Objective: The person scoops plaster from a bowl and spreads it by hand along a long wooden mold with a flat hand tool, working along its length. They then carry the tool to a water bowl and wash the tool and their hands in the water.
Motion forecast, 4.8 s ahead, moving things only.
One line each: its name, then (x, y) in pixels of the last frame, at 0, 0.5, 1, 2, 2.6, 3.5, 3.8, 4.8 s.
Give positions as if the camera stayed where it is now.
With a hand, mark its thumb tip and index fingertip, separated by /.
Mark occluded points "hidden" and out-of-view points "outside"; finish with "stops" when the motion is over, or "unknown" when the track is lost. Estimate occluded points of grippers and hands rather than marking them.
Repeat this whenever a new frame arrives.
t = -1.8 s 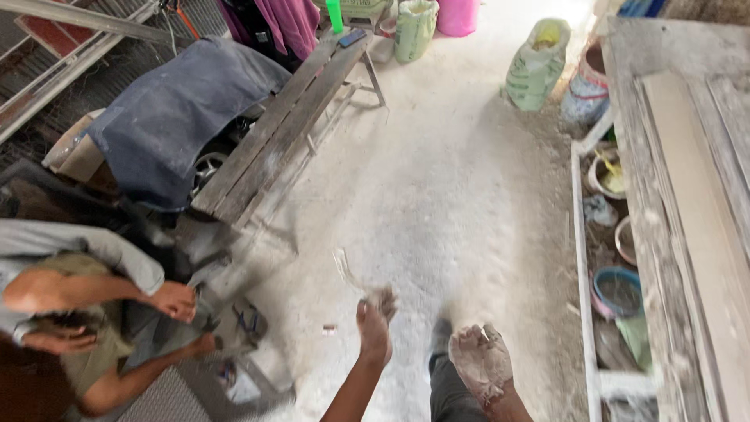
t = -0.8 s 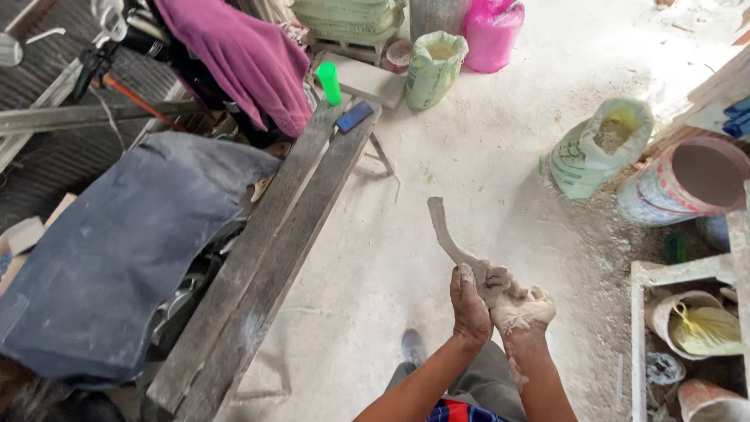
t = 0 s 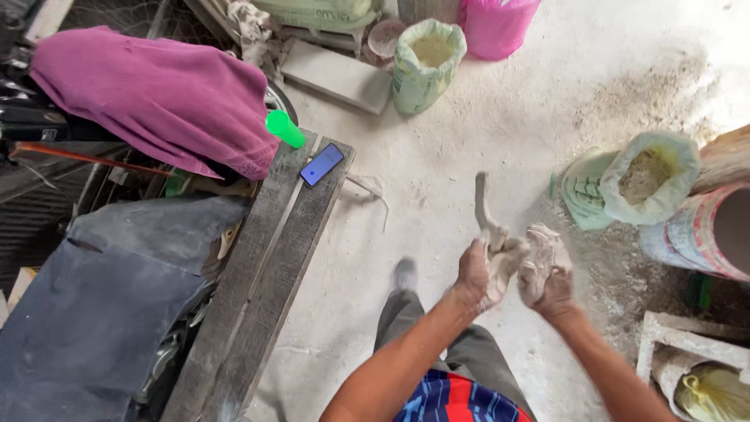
curved blue plaster scraper: (486, 223) (553, 250) (554, 240) (707, 419) outside outside outside outside
left hand: (484, 231)/(507, 231) (550, 270)/(565, 280) (557, 284)/(552, 267) outside outside outside outside outside
right hand: (515, 265)/(520, 243) (501, 302)/(500, 294) (553, 276)/(540, 260) outside outside outside outside outside

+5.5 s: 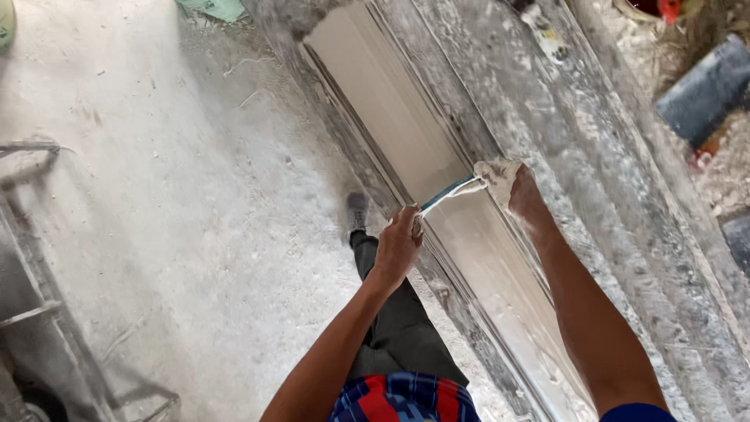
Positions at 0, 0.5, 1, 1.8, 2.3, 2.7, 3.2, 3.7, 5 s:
curved blue plaster scraper: (446, 193) (498, 269) (540, 345) outside outside outside outside outside outside
left hand: (425, 226)/(420, 200) (476, 302)/(471, 280) (516, 377)/(516, 361) outside outside outside outside outside outside
right hand: (474, 163)/(470, 163) (522, 240)/(517, 239) (570, 324)/(566, 325) outside outside outside outside outside outside

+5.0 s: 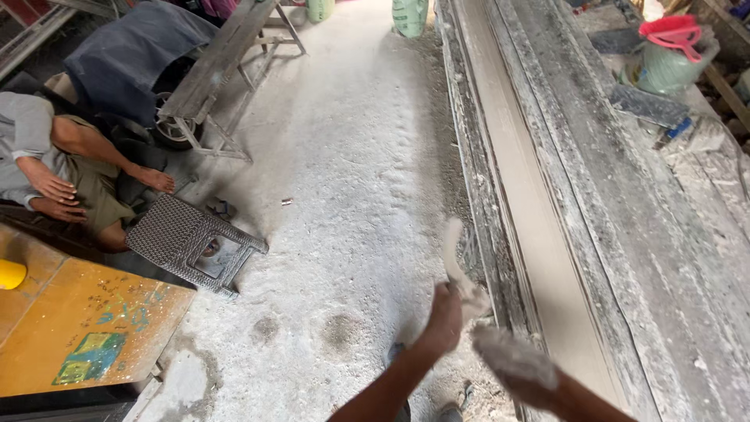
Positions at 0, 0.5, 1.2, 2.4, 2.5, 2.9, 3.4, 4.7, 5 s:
curved blue plaster scraper: (454, 265) (462, 294) (463, 315) (563, 322) (562, 322) (560, 324) (559, 348) outside (561, 376)
left hand: (460, 287)/(470, 294) (483, 321)/(491, 316) (467, 354)/(467, 344) (534, 340)/(537, 314) (533, 340)/(536, 313) (534, 330)/(540, 307) (528, 358)/(533, 340) outside (525, 404)/(531, 397)
right hand: (492, 340)/(484, 348) (496, 315)/(477, 307) outside (629, 319)/(601, 313) (627, 313)/(599, 305) (596, 319)/(583, 306) (610, 349)/(594, 332) outside outside

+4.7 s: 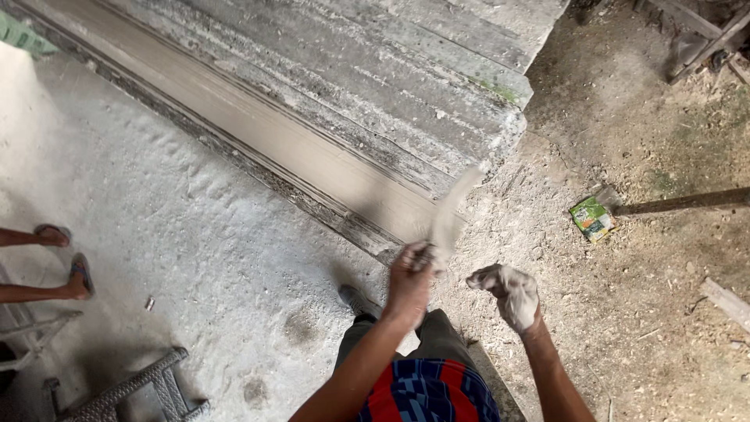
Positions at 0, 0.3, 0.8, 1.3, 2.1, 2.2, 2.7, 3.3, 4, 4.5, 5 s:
curved blue plaster scraper: (446, 213) (359, 217) (321, 254) (342, 249) (290, 277) (291, 275) (321, 254) (317, 168) (111, 182) (25, 173) outside
left hand: (434, 255)/(436, 247) (357, 263)/(359, 253) (323, 304)/(322, 290) (343, 289)/(345, 280) (296, 322)/(296, 313) (294, 322)/(295, 313) (320, 300)/(321, 290) (346, 210)/(355, 199) (135, 198)/(151, 191) (50, 182)/(59, 167) outside
right hand: (507, 268)/(484, 271) (470, 217)/(463, 208) (457, 214)/(456, 207) (542, 259)/(518, 274) (491, 204)/(455, 196) (496, 205)/(462, 199) (556, 249)/(536, 251) (432, 189)/(409, 197) (171, 207)/(183, 222) (80, 164)/(78, 178) outside

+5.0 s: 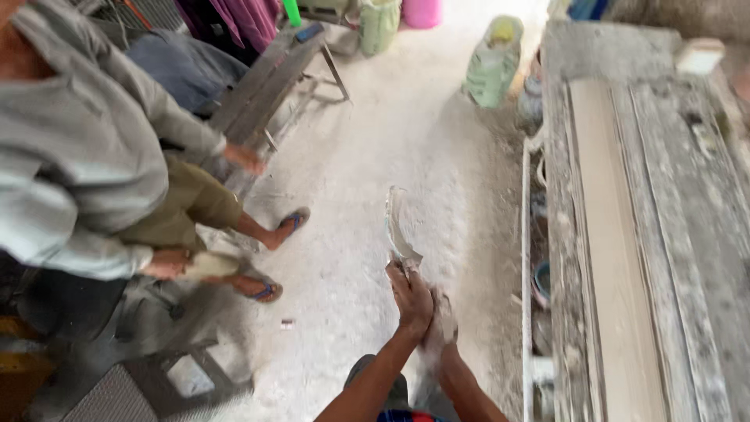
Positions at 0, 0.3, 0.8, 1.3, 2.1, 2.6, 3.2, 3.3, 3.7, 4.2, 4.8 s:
curved blue plaster scraper: (395, 232) (369, 181) (363, 151) (406, 97) (473, 40) (516, 78) hidden hidden hidden hidden hidden
left hand: (409, 269)/(405, 264) (382, 204)/(382, 204) (364, 167)/(368, 171) (405, 106)/(406, 114) (459, 43)/(459, 50) (506, 72)/(501, 74) (525, 107)/(522, 106) (522, 111)/(519, 109) (525, 115)/(520, 115) (524, 112)/(516, 114) (532, 111)/(527, 113)
right hand: (437, 302)/(424, 293) (459, 238)/(453, 248) (527, 209)/(511, 214) (561, 71)/(547, 79) (548, 45)/(550, 46) (526, 99)/(520, 87) (539, 111)/(528, 113) (536, 112)/(526, 115) (527, 106)/(520, 111) (522, 95)/(519, 103) (512, 95)/(513, 103)

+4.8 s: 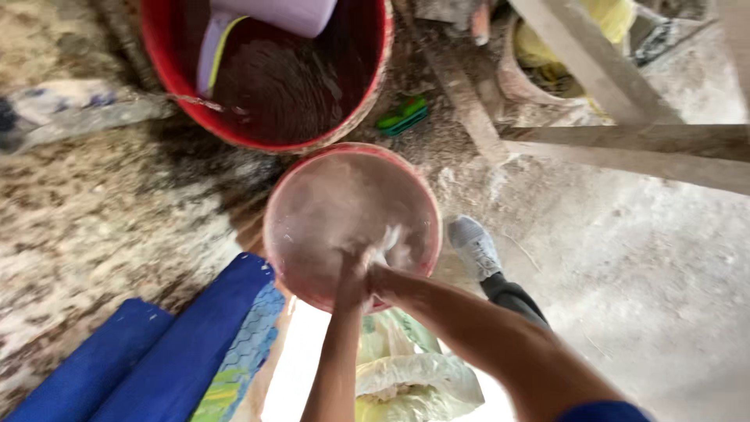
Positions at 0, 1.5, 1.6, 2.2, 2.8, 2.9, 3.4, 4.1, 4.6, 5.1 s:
curved blue plaster scraper: hidden hidden hidden (354, 255) (338, 248) (345, 255) (331, 270) (355, 265) (346, 264) (345, 266)
left hand: (364, 225)/(364, 227) (354, 231)/(358, 245) (348, 230)/(353, 244) (353, 232)/(364, 243) (341, 223)/(330, 219) (338, 225)/(327, 220) (347, 249)/(350, 247) (325, 230)/(321, 233) (331, 229)/(327, 232) (337, 227)/(330, 225)
right hand: (337, 282)/(336, 264) (336, 237)/(343, 226) (334, 242)/(339, 230) (351, 263)/(343, 277) (355, 249)/(347, 266) (353, 251)/(346, 251) (363, 234)/(363, 231) (383, 245)/(373, 251) (372, 241)/(359, 260) (362, 249)/(355, 258)

